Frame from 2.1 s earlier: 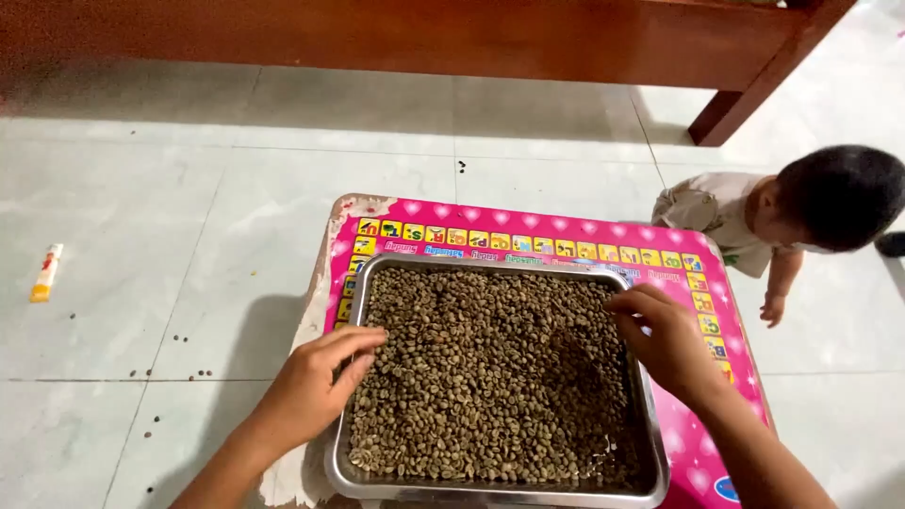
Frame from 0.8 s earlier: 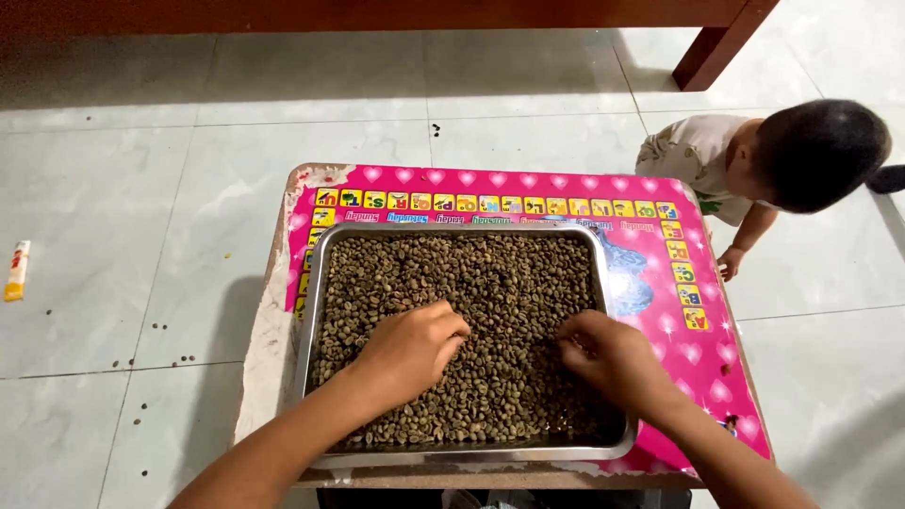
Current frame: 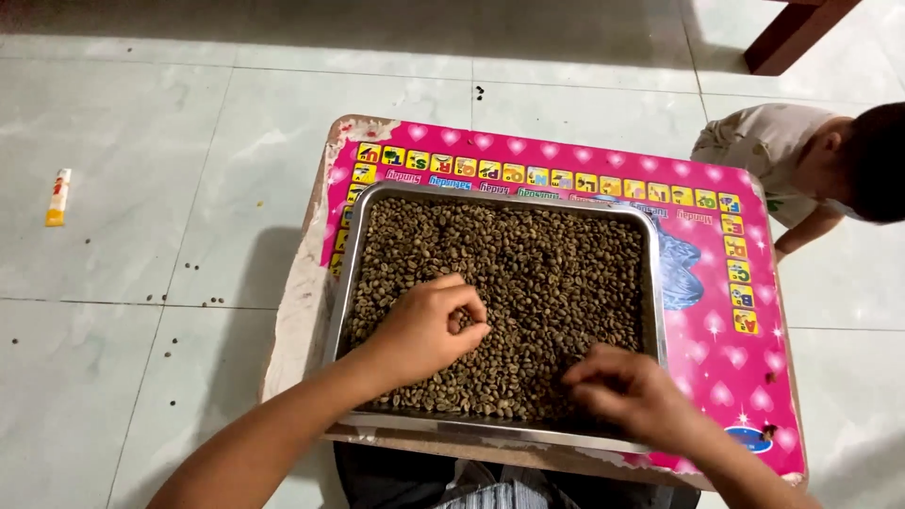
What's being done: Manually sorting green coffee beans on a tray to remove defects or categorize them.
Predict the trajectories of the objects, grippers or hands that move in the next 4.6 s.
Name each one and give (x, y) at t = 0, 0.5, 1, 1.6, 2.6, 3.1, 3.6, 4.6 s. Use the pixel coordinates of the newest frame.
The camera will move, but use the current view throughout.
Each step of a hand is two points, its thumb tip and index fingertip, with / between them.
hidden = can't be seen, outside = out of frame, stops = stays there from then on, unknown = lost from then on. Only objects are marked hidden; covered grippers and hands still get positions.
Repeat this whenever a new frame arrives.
clear textured plastic bag: hidden hidden hidden (852, 244) (852, 244) (852, 244) (852, 244) (836, 145)
left hand: (480, 329)/(473, 328) (482, 338)/(497, 332) (542, 359)/(545, 362) (535, 366)/(528, 364) (571, 389)/(584, 388) (587, 400)/(578, 406) (545, 369)/(545, 375) (823, 219)/(774, 198)
right hand: (578, 396)/(564, 390) (608, 359)/(603, 353) (571, 398)/(571, 386) (634, 376)/(642, 380) (555, 368)/(551, 376) (552, 357)/(557, 370) (653, 362)/(627, 347) (851, 221)/(806, 227)

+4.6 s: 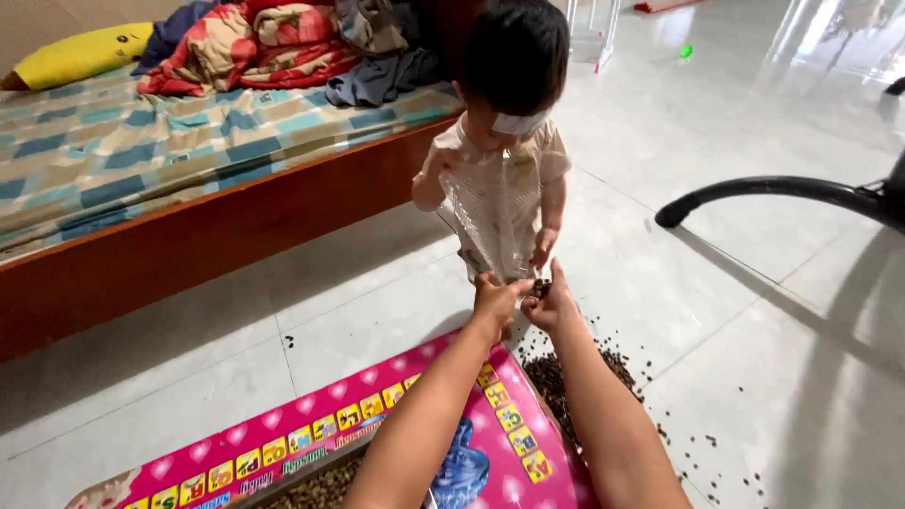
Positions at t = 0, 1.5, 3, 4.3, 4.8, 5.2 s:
metal tray of green coffee beans: (322, 492) (322, 492) outside outside stops
clear textured plastic bag: (495, 226) (500, 449) (485, 465) stops
left hand: (525, 281)/(496, 277) outside outside outside outside outside
right hand: (554, 259)/(535, 280) (458, 482)/(456, 458) outside outside outside outside

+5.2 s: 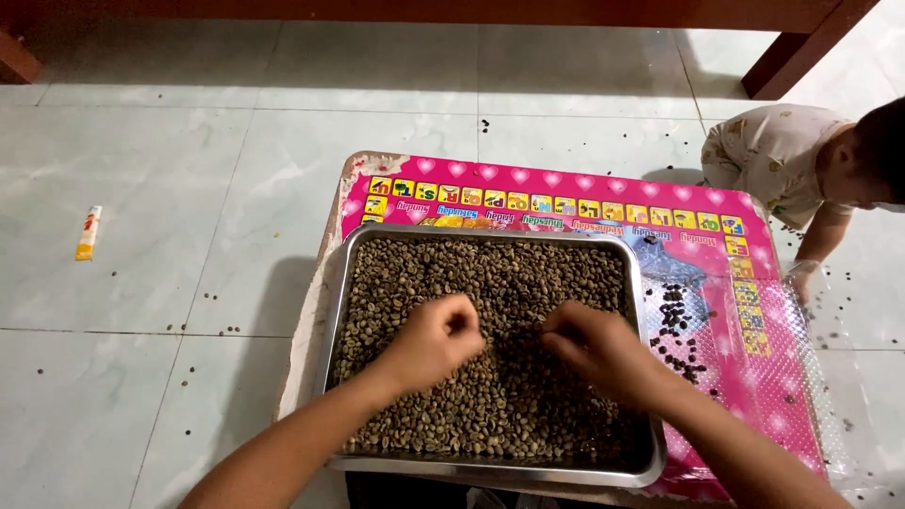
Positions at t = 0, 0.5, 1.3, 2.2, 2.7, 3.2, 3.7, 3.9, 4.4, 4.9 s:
clear textured plastic bag: (747, 361) (747, 361) (747, 361) (747, 361) (747, 361) (747, 361) (747, 361) (747, 361) (747, 361) (729, 353)
left hand: (471, 338)/(471, 337) (497, 323)/(510, 325) (523, 336)/(517, 361) (527, 332)/(536, 334) (525, 329)/(515, 339) (448, 279)/(467, 299) (492, 264)/(501, 269) (537, 264)/(552, 269) (730, 347)/(711, 334) (664, 317)/(654, 294)
right hand: (555, 338)/(550, 336) (543, 349)/(540, 341) (601, 360)/(595, 360) (579, 364)/(573, 359) (591, 342)/(587, 335) (570, 332)/(562, 324) (524, 279)/(523, 275) (591, 300)/(589, 304) (790, 364)/(770, 330) (747, 317)/(727, 301)

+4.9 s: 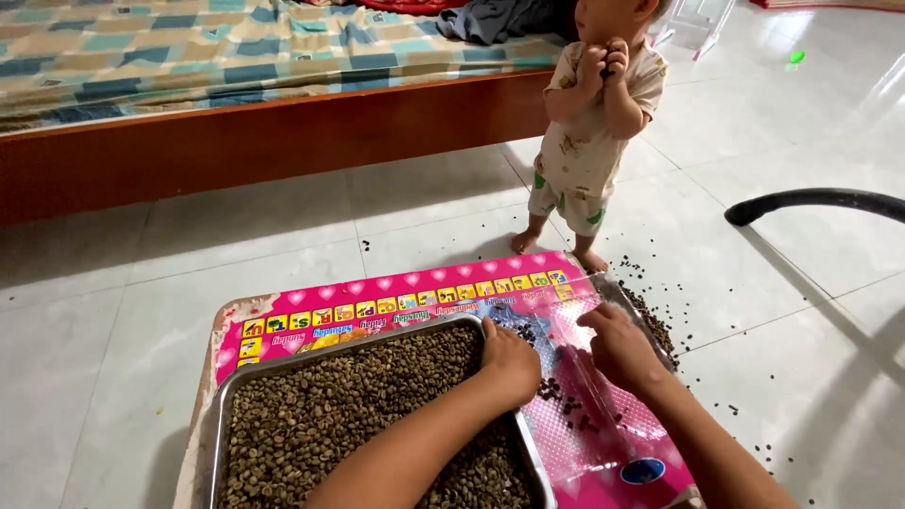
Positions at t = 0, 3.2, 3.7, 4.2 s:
clear textured plastic bag: (587, 382) (575, 335) (587, 354) (553, 349)
right hand: (594, 344)/(577, 336) (603, 317)/(582, 321) (595, 364)/(586, 357) (439, 385)/(415, 377)

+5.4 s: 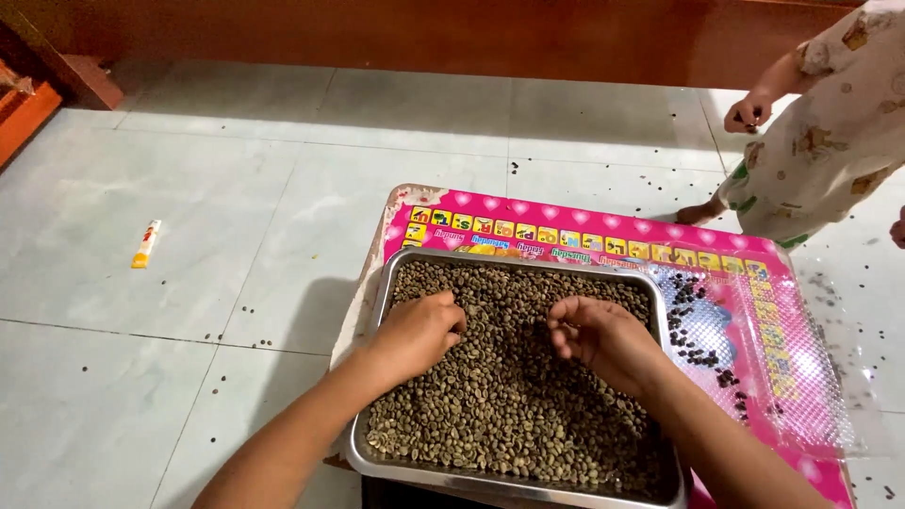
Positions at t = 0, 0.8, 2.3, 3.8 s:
clear textured plastic bag: (764, 353) (764, 353) (783, 352) (783, 358)
left hand: (451, 334)/(455, 332) (435, 353)/(451, 348) (773, 357)/(734, 340) (542, 342)/(566, 342)
right hand: (569, 315)/(549, 316) (520, 318)/(516, 325) (739, 379)/(726, 379) (654, 382)/(653, 380)

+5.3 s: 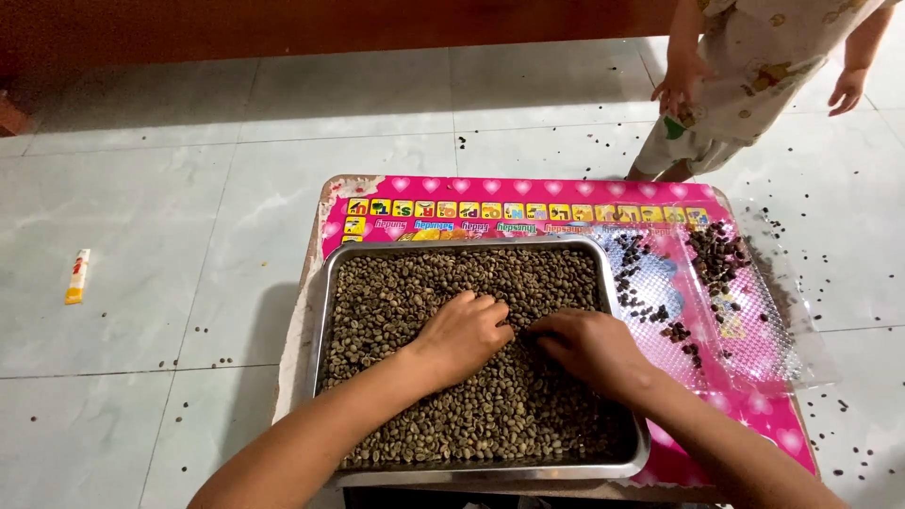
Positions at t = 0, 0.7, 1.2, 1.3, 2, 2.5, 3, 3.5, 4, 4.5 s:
left hand: (492, 325)/(499, 334) (489, 359)/(490, 356) (461, 350)/(455, 355) (464, 348)/(456, 354) (500, 348)/(502, 342) (500, 353)/(503, 340) (503, 357)/(507, 352) (486, 348)/(485, 343) (546, 359)/(546, 348) (471, 305)/(477, 294)
right hand: (550, 343)/(539, 335) (560, 335)/(547, 336) (558, 331)/(549, 327) (556, 331)/(551, 328) (573, 319)/(559, 324) (546, 332)/(552, 328) (588, 339)/(583, 326) (540, 396)/(534, 384) (563, 340)/(532, 344) (648, 324)/(638, 307)

